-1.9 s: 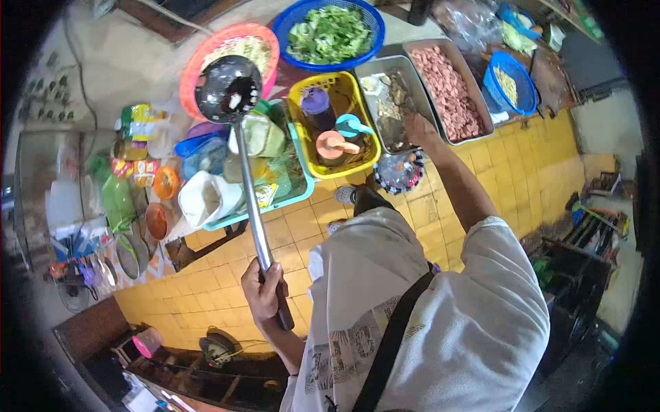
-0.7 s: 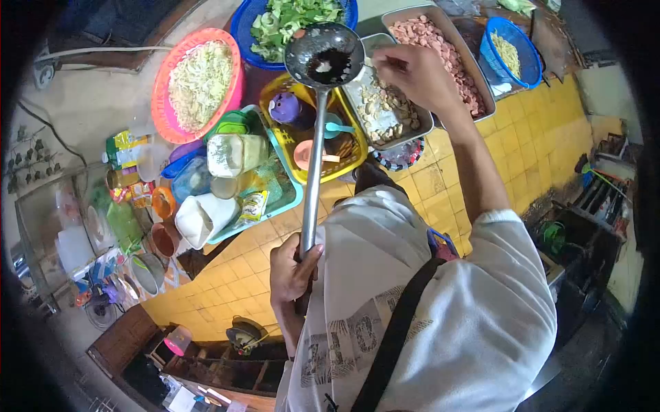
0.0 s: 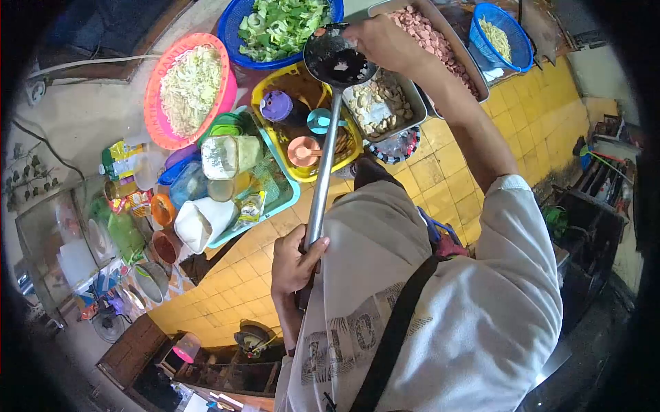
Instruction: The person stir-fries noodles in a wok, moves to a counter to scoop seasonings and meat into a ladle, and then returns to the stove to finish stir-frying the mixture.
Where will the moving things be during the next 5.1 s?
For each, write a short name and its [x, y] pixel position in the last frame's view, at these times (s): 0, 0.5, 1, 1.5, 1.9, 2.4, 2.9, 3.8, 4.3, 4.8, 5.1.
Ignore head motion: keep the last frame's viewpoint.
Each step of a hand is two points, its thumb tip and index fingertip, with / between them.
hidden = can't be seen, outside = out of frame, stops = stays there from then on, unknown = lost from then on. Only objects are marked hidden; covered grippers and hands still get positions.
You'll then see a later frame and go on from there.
long-handled steel ladle: [334, 118] [315, 114] [311, 120] [332, 122] [332, 121] [305, 121] [312, 120] [290, 118] [235, 165] [230, 331] [261, 364]
small pale meat pieces: [345, 41] [327, 54] [321, 60] [340, 64] [341, 63] [316, 53] [323, 58] [290, 52] [204, 113] [189, 325] [228, 365]
left hand: [326, 239]/[316, 245] [316, 236]/[311, 243] [313, 236]/[308, 243] [324, 240]/[320, 241] [322, 238]/[319, 238] [310, 234]/[304, 242] [313, 235]/[308, 241] [303, 244]/[298, 251] [301, 286]/[302, 283] [311, 353]/[316, 345] [322, 367]/[327, 359]
right hand: [358, 39]/[350, 40] [398, 101]/[397, 97] [384, 92]/[382, 89] [358, 53]/[348, 50] [357, 51]/[352, 43] [365, 117]/[363, 110] [370, 90]/[373, 85] [372, 123]/[370, 113] [386, 105]/[386, 100] [289, 142]/[289, 127] [263, 168]/[260, 152]

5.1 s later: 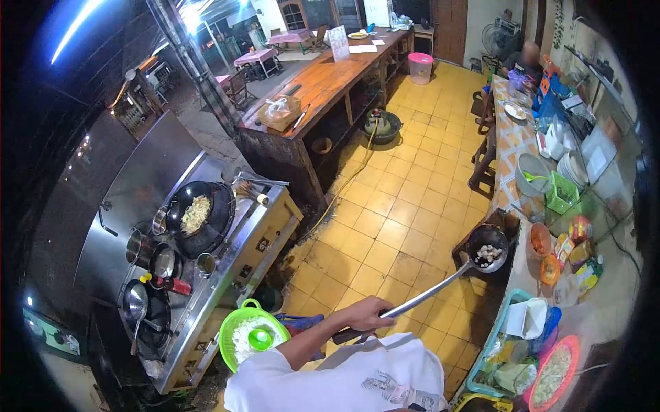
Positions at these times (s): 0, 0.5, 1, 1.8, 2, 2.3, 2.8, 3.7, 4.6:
long-handled steel ladle: [454, 276] [454, 273] [450, 278] [316, 216] [253, 187] [195, 178] [152, 204] [129, 237] [130, 225]
small pale meat pieces: [488, 254] [487, 253] [487, 257] [328, 184] [248, 160] [179, 162] [138, 202] [122, 239] [118, 225]
left hand: [396, 324]/[389, 320] [397, 316]/[388, 315] [393, 317]/[385, 316] [291, 279]/[289, 286] [261, 230]/[264, 237] [218, 196]/[224, 199] [199, 249]/[202, 251] [223, 299]/[227, 302] [216, 292]/[221, 295]
right hand: [492, 402]/[495, 404] outside outside [364, 229]/[369, 226] [274, 235]/[285, 240] [222, 206]/[220, 210] [177, 209]/[178, 207] [138, 241]/[138, 239] [149, 227]/[151, 226]

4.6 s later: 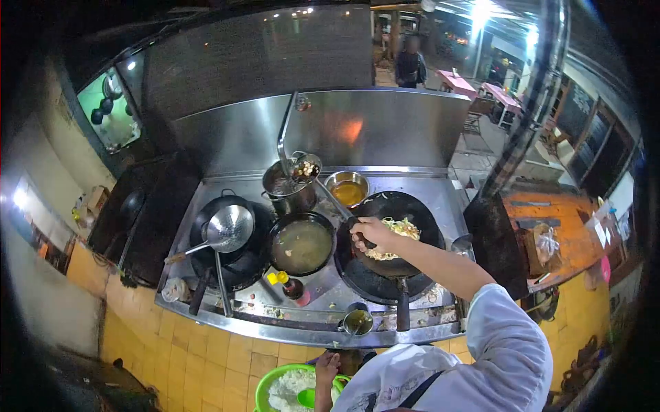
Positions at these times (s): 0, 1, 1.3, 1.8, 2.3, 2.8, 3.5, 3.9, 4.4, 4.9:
long-handled steel ladle: [325, 191] [429, 251] [427, 257] [427, 255] [431, 263] [435, 261] [451, 272] [440, 279] [429, 267] [438, 271]
yellow noodles with vegetables: [395, 235] [395, 235] [395, 235] [395, 235] [395, 235] [395, 239] [403, 247] [400, 244] [397, 238] [398, 244]
small pale meat pieces: [306, 169] [415, 223] [412, 231] [417, 231] [424, 238] hidden hidden hidden hidden hidden
left hand: [337, 355]/[336, 355] [358, 340]/[354, 340] [364, 335]/[361, 334] [386, 320]/[382, 319] [397, 316]/[390, 310] [404, 321]/[395, 310] [397, 325]/[390, 313] [403, 324]/[397, 311] [399, 333]/[391, 325] [404, 320]/[398, 319]
right hand: [352, 230]/[356, 232] [444, 300]/[446, 301] [438, 305]/[437, 306] [428, 308]/[429, 312] [439, 320]/[436, 320] [438, 299]/[438, 293] [454, 305]/[452, 301] [439, 310]/[437, 311] [439, 308]/[439, 294] [462, 304]/[460, 292]

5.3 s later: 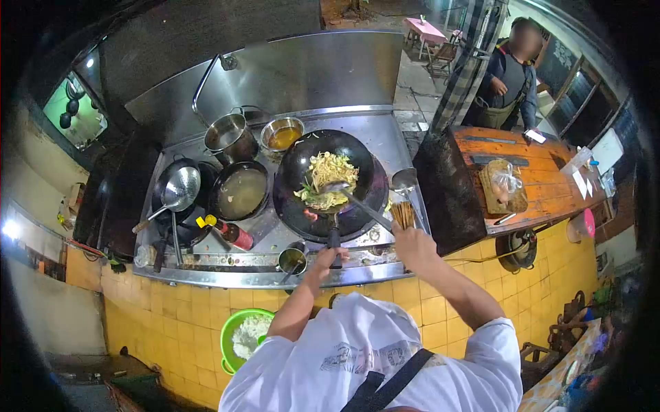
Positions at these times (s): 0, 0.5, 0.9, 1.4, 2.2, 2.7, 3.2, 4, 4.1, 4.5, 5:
long-handled steel ladle: [359, 204] [351, 214] [361, 218] [364, 188] [355, 207] [352, 215] [362, 208] [365, 187] [347, 193] [340, 198] [353, 215]
black wok with handle: [327, 172] [332, 192] [332, 191] [332, 175] [326, 172] [332, 190] [333, 190] [326, 173] [327, 172] [328, 171] [332, 190]
yellow noodles with vegetables: [329, 179] [332, 204] [332, 190] [330, 182] [321, 187] [332, 200] [332, 185] [327, 180] [322, 181] [324, 182] [332, 191]
left hand: [344, 249]/[346, 249] [354, 242]/[354, 249] [355, 259]/[353, 265] [345, 248]/[343, 253] [338, 247]/[338, 251] [348, 245]/[347, 251] [352, 265]/[350, 269] [338, 252]/[337, 256] [338, 252]/[337, 257] [345, 241]/[345, 249] [356, 254]/[354, 258]
right hand: [395, 238]/[392, 225] [415, 252]/[409, 235] [416, 261]/[409, 245] [405, 248]/[404, 228] [398, 249]/[397, 237] [416, 256]/[409, 241] [419, 256]/[413, 239] [380, 246]/[384, 240] [376, 246]/[379, 243] [381, 250]/[382, 235] [414, 258]/[409, 240]

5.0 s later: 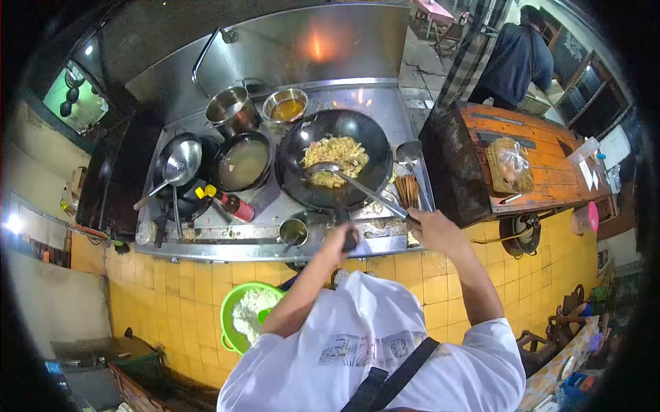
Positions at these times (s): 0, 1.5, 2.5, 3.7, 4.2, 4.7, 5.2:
long-handled steel ladle: [355, 183] [345, 169] [364, 185] [341, 171] [350, 179] [362, 181] [350, 154]
black wok with handle: [334, 160] [332, 142] [334, 161] [327, 143] [328, 161] [334, 159] [332, 142]
yellow noodles with vegetables: [334, 160] [320, 153] [333, 160] [316, 153] [330, 172] [334, 154] [329, 148]
left hand: [357, 225]/[356, 229] [347, 213]/[343, 218] [347, 216]/[348, 226] [345, 212]/[343, 214] [356, 206]/[356, 213] [352, 219]/[352, 227] [345, 215]/[342, 218]
right hand: [417, 230]/[413, 210] [392, 216]/[393, 205] [415, 230]/[410, 216] [392, 216]/[391, 202] [413, 222]/[410, 206] [415, 230]/[411, 210] [392, 214]/[389, 192]

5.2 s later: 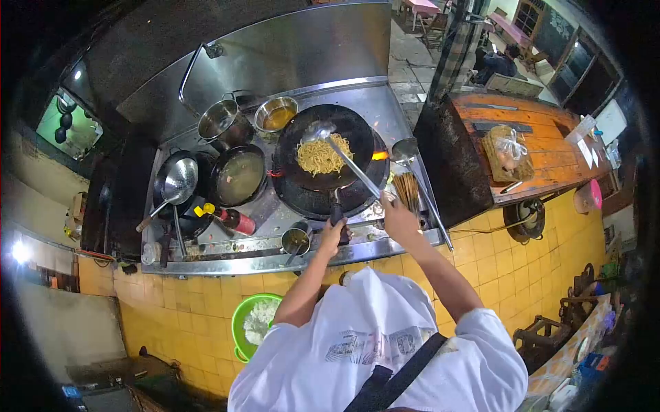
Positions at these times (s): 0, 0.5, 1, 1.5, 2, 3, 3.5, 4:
long-handled steel ladle: [344, 159] [342, 169] [339, 181] [349, 183] [353, 192] [362, 175] [346, 162] [346, 167]
black wok with handle: [326, 148] [327, 149] [325, 159] [330, 169] [331, 166] [333, 166] [326, 149] [325, 149]
left hand: [346, 220]/[343, 224] [344, 220]/[341, 224] [353, 212]/[353, 218] [368, 247]/[367, 254] [353, 233]/[354, 240] [359, 244]/[358, 251] [347, 220]/[345, 222] [343, 226]/[341, 232]
right hand: [392, 215]/[387, 194] [376, 213]/[378, 209] [400, 216]/[395, 200] [416, 225]/[407, 215] [413, 232]/[407, 218] [416, 224]/[414, 206] [390, 206]/[385, 187] [388, 208]/[384, 194]

